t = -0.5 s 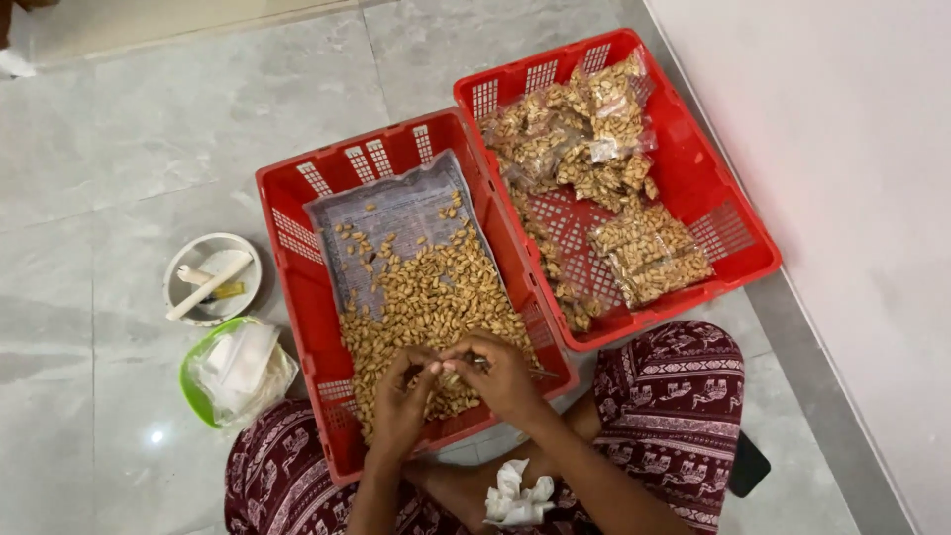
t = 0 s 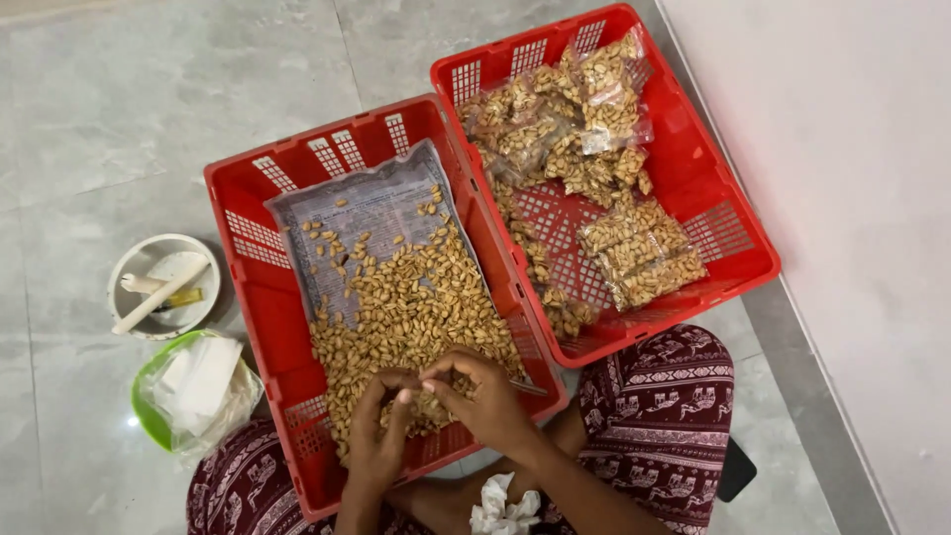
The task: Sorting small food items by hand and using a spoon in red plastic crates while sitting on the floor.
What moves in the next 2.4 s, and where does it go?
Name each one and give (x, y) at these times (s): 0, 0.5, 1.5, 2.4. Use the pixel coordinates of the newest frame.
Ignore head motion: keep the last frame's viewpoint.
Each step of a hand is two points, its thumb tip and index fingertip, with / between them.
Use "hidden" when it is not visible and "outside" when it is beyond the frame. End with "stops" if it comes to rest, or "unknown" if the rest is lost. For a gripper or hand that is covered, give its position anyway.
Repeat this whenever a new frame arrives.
small clear packet of nuts: (423, 398) (566, 251) (556, 296) (560, 296)
left hand: (409, 394)/(417, 386) (421, 385)/(427, 365) (419, 392)/(425, 378) (417, 389)/(424, 379)
right hand: (429, 390)/(427, 382) (588, 254)/(584, 243) (570, 295)/(575, 296) (592, 293)/(574, 276)

